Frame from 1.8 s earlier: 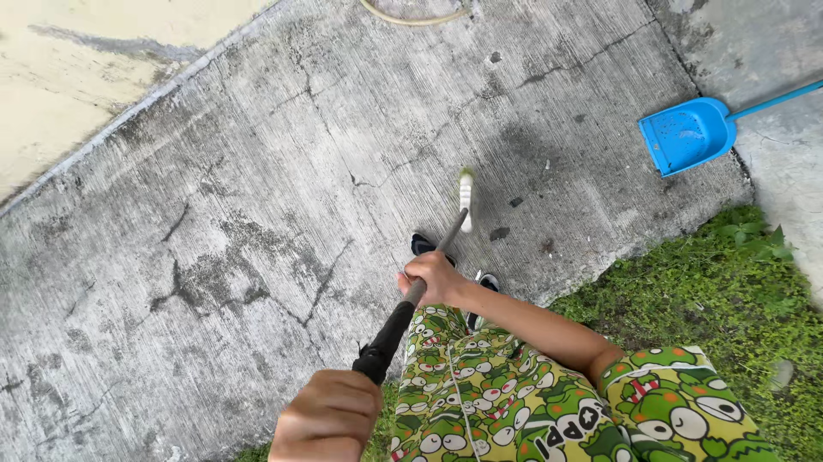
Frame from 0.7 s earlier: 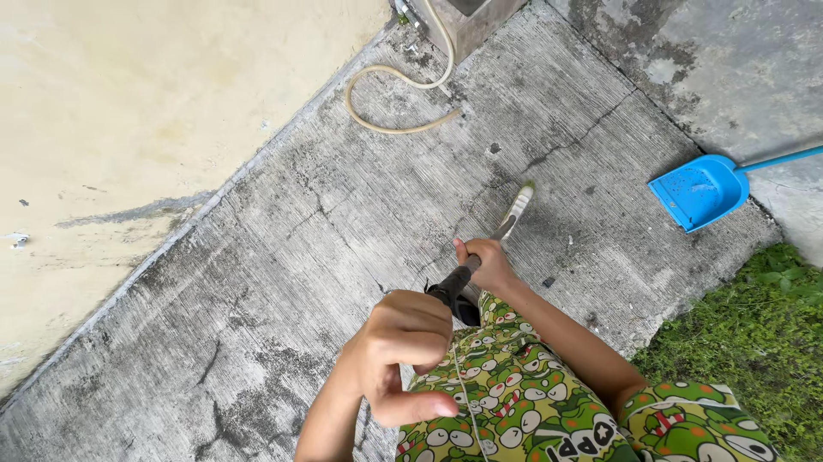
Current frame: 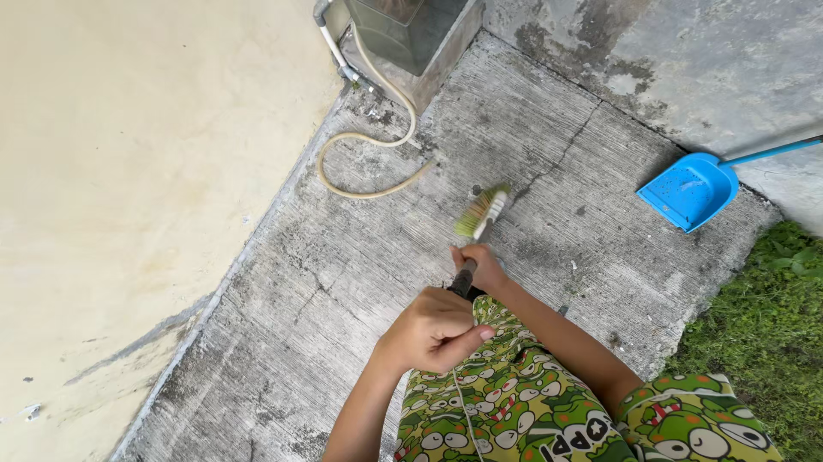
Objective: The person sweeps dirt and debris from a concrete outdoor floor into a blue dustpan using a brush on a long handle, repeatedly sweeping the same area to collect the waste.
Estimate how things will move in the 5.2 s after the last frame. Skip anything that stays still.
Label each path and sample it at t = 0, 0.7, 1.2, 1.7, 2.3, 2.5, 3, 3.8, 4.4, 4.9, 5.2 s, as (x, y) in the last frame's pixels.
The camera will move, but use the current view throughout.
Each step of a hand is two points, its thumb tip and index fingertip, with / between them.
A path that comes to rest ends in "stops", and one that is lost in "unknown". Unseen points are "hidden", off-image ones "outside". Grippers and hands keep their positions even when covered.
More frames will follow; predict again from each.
long-handled broom with white head and green bristles: (469, 266) (493, 156) (496, 45) (533, 29) outside outside outside outside hidden hidden hidden
left hand: (492, 331)/(446, 346) (498, 188)/(452, 199) outside outside outside outside outside outside outside outside outside
right hand: (451, 251)/(465, 270) (462, 165)/(476, 182) (452, 97)/(475, 120) (502, 69)/(503, 88) outside/(507, 11) outside/(533, 22) (658, 24)/(639, 58) (790, 45)/(787, 55) outside outside outside

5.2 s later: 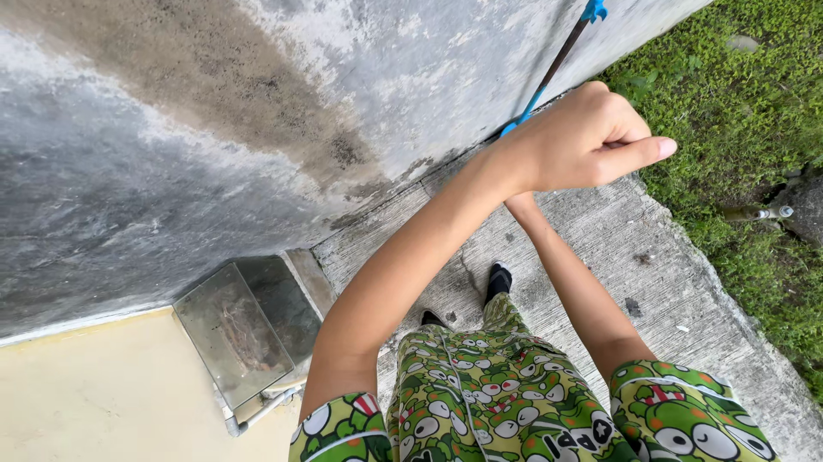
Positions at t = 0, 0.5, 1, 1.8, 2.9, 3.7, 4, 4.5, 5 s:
long-handled broom with white head and green bristles: hidden (450, 262) (339, 314) (403, 388) (393, 431) outside outside (624, 416) (615, 433)
left hand: (651, 160)/(580, 167) (461, 261)/(417, 274) (426, 354)/(387, 356) outside outside outside outside outside (656, 448)/(614, 431)
right hand: (502, 154)/(496, 149) (442, 228)/(443, 222) (369, 295)/(374, 292) (405, 376)/(420, 367) (385, 399)/(409, 396) (474, 402)/(482, 415) (546, 453)/(545, 455) (574, 347)/(564, 356) (572, 390)/(568, 396)

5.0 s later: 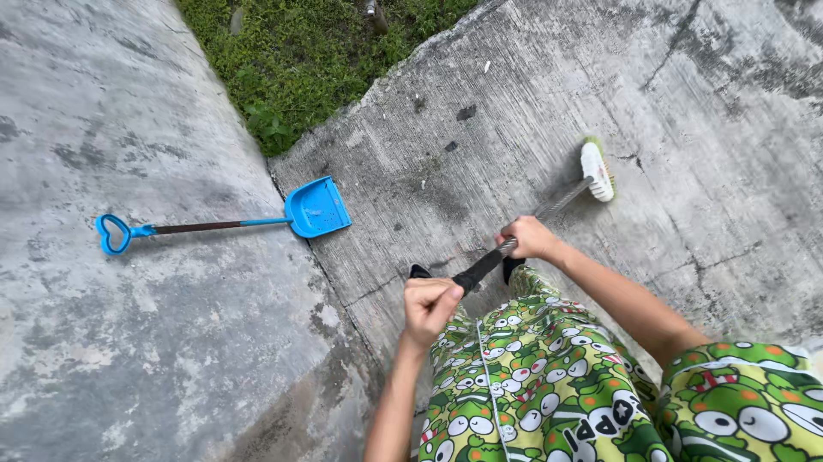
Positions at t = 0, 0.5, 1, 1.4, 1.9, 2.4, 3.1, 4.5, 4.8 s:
long-handled broom with white head and green bristles: (508, 246) (340, 282) (439, 309) (347, 297) (430, 276) (327, 265) (432, 140) (356, 97) (414, 86)
left hand: (459, 285)/(450, 313) (255, 383)/(241, 400) (365, 342)/(341, 357) (279, 428)/(240, 422) (347, 324)/(331, 346) (256, 355)/(240, 369) (377, 142)/(369, 184) (219, 91)/(239, 147) (331, 80)/(336, 120)
right hand: (497, 245)/(506, 247) (340, 271)/(356, 274) (441, 290)/(447, 297) (344, 269)/(356, 279) (430, 256)/(442, 260) (323, 251)/(338, 255) (418, 156)/(433, 157) (363, 127)/(384, 129) (420, 108)/(435, 104)

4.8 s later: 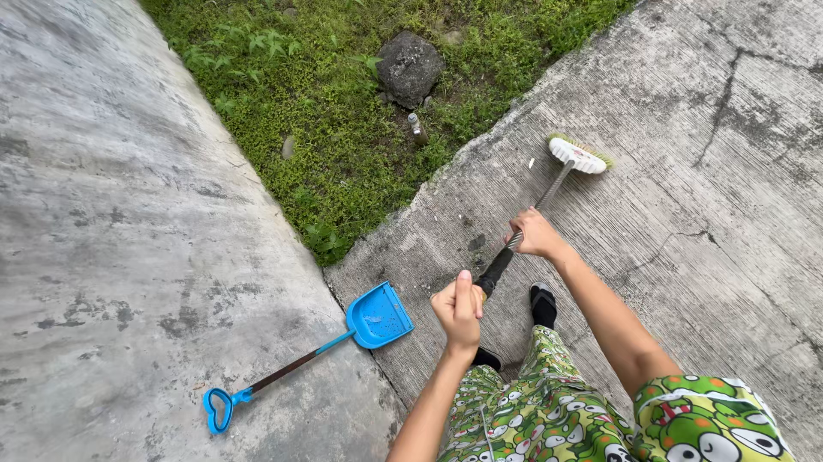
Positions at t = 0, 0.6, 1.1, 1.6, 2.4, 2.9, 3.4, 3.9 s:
long-handled broom with white head and green bristles: (516, 240) (446, 275) (474, 252) (463, 245) (381, 330) (449, 297) (441, 357) (640, 441)
left hand: (460, 270)/(468, 307) (369, 349)/(384, 404) (445, 279)/(454, 319) (394, 286)/(403, 325) (266, 421)/outside (396, 339)/(394, 373) outside outside
right hand: (505, 241)/(520, 235) (435, 274)/(454, 273) (456, 255)/(476, 251) (459, 236)/(473, 237) (379, 316)/(404, 314) (439, 290)/(459, 285) (422, 322)/(442, 328) (609, 394)/(614, 399)

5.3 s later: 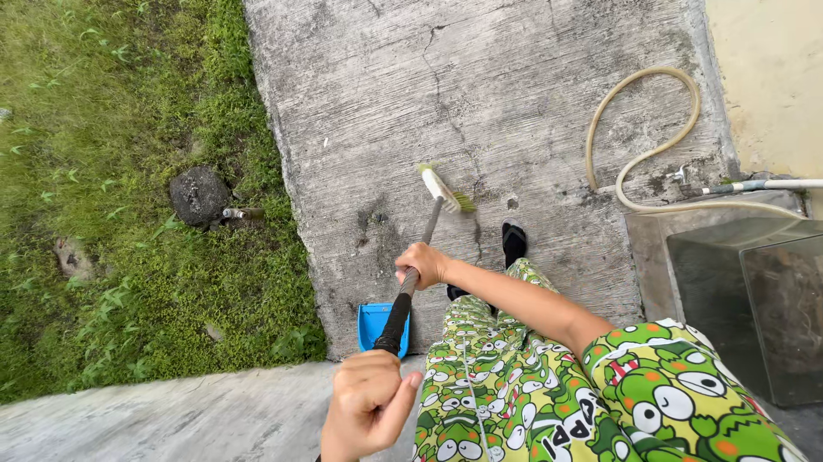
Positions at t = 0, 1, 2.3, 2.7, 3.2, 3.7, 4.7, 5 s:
long-handled broom with white head and green bristles: (411, 276) (385, 330) (484, 292) (421, 305) (432, 245) (498, 169) (480, 137) (367, 185)
left hand: (415, 377)/(376, 407) outside (427, 405)/(399, 421) (403, 398)/(377, 425) (393, 363)/(373, 385) (474, 201)/(464, 232) (434, 151)/(434, 191) (344, 191)/(332, 231)
right hand: (402, 276)/(413, 272) (370, 320)/(385, 316) (479, 277)/(480, 273) (414, 295)/(422, 290) (420, 241)/(433, 239) (483, 187)/(493, 183) (475, 159)/(487, 155) (368, 218)/(380, 211)

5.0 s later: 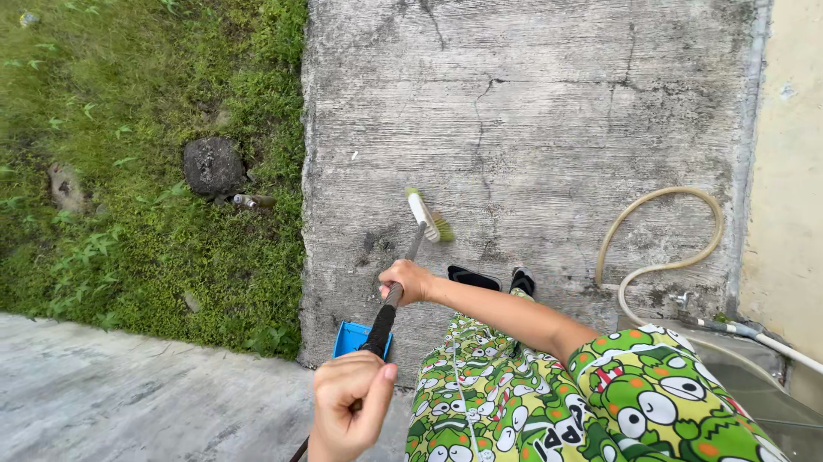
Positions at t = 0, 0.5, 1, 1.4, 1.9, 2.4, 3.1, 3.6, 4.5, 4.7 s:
long-handled broom with white head and green bristles: (395, 291) (389, 239) (317, 332) (285, 215) (260, 238) (259, 230) (277, 381) (291, 414) (277, 393) (265, 390)
left hand: (385, 367)/(363, 403) (313, 319)/(327, 358) (260, 410)/(282, 445) (200, 293)/(236, 317) (165, 267)/(196, 286) (198, 304)/(231, 312) outside outside outside (241, 458)/(271, 436)
right hand: (382, 292)/(395, 288) (396, 233)/(406, 227) (337, 335)/(346, 326) (317, 217)/(322, 211) (302, 259)/(311, 247) (303, 240)/(307, 229) (329, 362)/(326, 345) (337, 393)/(337, 371) (334, 360)/(324, 347) (315, 368)/(308, 354)

